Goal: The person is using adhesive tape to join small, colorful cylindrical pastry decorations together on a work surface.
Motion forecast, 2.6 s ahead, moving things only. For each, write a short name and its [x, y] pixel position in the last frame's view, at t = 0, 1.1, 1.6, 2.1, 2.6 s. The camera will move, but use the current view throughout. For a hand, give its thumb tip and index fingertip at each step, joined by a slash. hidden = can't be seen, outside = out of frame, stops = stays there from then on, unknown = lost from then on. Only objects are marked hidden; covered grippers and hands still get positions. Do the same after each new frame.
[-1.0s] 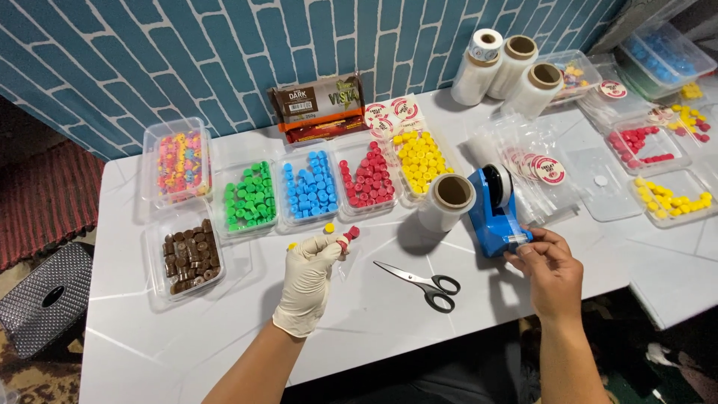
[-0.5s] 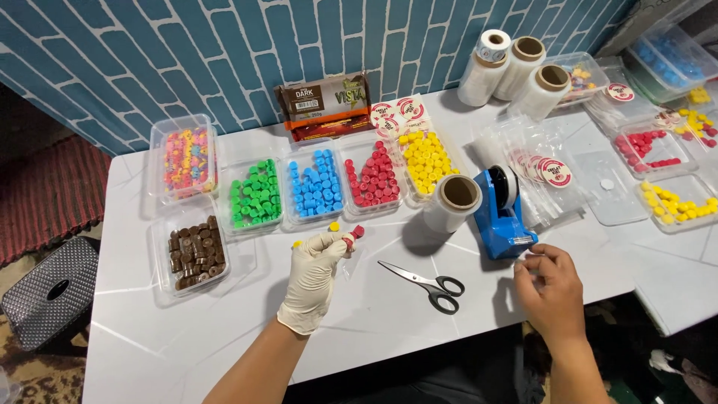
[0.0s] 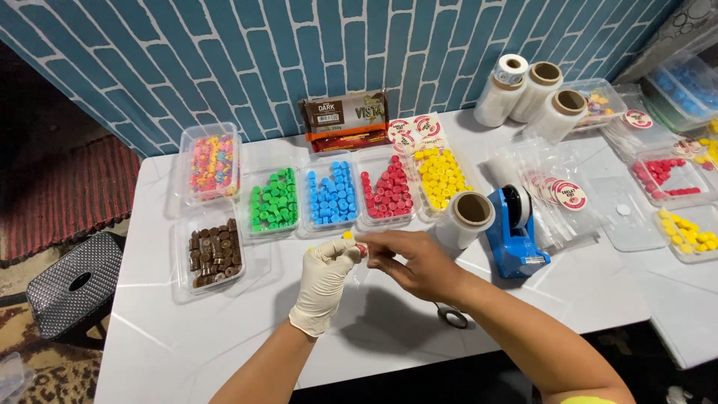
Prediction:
left hand: [364, 248]/[363, 242] [384, 266]/[378, 244] [373, 247]/[372, 250] [371, 242]/[371, 247] [363, 248]/[368, 251]
right hand: [368, 257]/[358, 242] [379, 252]/[375, 223] [376, 255]/[373, 226] [378, 252]/[370, 227] [373, 257]/[370, 236]

